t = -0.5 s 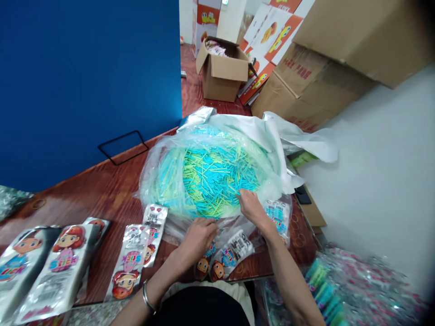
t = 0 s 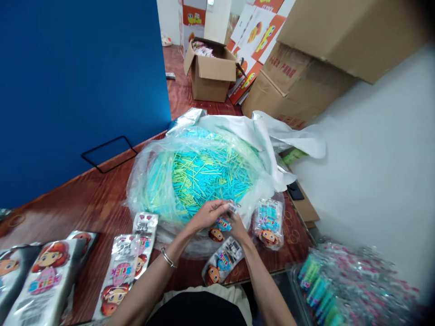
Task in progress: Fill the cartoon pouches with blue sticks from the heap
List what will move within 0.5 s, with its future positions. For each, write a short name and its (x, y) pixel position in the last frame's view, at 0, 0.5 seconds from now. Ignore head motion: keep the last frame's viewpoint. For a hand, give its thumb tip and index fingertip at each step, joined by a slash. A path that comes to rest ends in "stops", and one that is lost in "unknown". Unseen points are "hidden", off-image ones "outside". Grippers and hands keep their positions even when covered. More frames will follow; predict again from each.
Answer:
silver cartoon pouch: (222, 224) (220, 214)
left hand: (228, 204)/(234, 207) (215, 194)/(220, 194)

